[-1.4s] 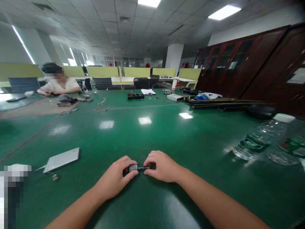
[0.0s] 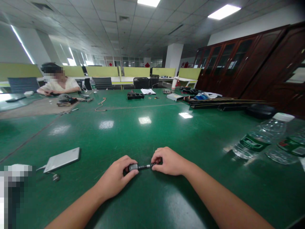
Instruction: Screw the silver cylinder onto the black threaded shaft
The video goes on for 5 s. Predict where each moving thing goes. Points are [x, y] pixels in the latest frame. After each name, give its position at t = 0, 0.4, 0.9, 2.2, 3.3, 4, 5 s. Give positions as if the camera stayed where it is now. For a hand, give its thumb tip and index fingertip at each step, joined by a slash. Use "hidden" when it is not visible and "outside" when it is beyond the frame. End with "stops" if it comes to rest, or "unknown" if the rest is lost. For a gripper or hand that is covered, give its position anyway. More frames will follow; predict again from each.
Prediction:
black coil spring: [156, 163] [148, 166] [147, 166] [150, 166] [152, 165] [148, 167] [147, 167]
right hand: [153, 169]/[152, 166] [144, 171]/[140, 167] [143, 170]/[140, 168] [146, 171]/[143, 168] [147, 171]/[145, 166] [142, 171]/[140, 169] [143, 171]/[140, 169]

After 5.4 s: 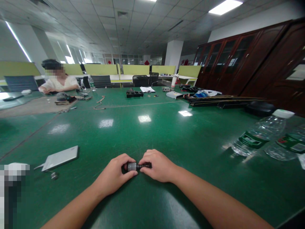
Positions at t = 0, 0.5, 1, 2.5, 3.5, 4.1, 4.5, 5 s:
black coil spring: [146, 165] [151, 163] [155, 161] [145, 165] [149, 165] [157, 159] [154, 161] [145, 166]
right hand: [141, 170]/[138, 168] [147, 169]/[145, 167] [153, 166]/[150, 164] [140, 170]/[137, 167] [145, 170]/[142, 168] [156, 164]/[152, 162] [152, 166]/[149, 164] [139, 171]/[136, 168]

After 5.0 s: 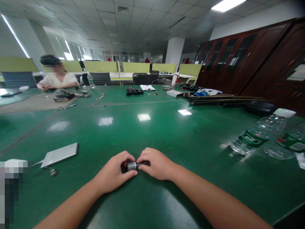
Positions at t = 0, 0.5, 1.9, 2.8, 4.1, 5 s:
black coil spring: [144, 163] [144, 164] [145, 164] [152, 162] [144, 163] [145, 164]
right hand: [139, 168]/[136, 165] [139, 168]/[137, 166] [141, 168]/[139, 166] [149, 166]/[147, 164] [138, 169]/[137, 165] [141, 169]/[139, 167]

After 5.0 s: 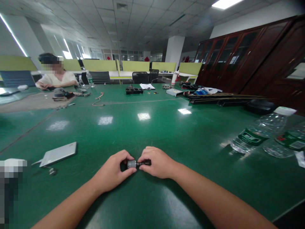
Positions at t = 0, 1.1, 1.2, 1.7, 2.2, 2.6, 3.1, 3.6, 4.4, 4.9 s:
black coil spring: [145, 163] [149, 162] [149, 162] [156, 156] [142, 162] [143, 162] [144, 163] [145, 162] [152, 161] [155, 158]
right hand: [141, 168]/[138, 165] [144, 168]/[142, 165] [145, 168]/[143, 165] [153, 161]/[150, 160] [137, 168]/[134, 164] [137, 166]/[135, 164] [140, 167]/[137, 165] [141, 168]/[139, 165] [150, 167]/[146, 165] [153, 164]/[150, 161]

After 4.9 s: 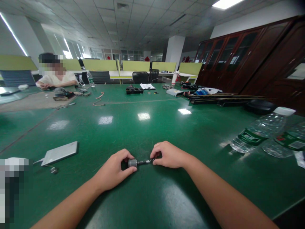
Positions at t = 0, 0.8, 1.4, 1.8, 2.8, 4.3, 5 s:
black coil spring: [156, 157] [145, 161] [147, 161] [147, 161] [156, 156] [144, 161] [146, 161]
right hand: [154, 163]/[151, 160] [139, 166]/[136, 162] unknown

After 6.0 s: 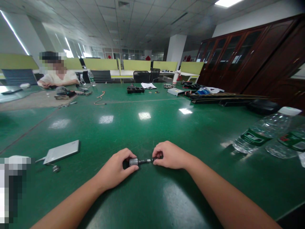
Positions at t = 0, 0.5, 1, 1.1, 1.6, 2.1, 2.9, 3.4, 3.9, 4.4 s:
black coil spring: [157, 157] [147, 161] [146, 161] [146, 161] [147, 161] [148, 160] [153, 159] [157, 158] [147, 160] [146, 162]
right hand: [155, 163]/[153, 159] [142, 165]/[138, 163] [142, 166]/[138, 162] [142, 166]/[139, 162] [143, 166]/[141, 163] [144, 166]/[142, 163] [150, 164]/[148, 162] [156, 163]/[153, 160] [140, 165]/[138, 162] [142, 167]/[139, 163]

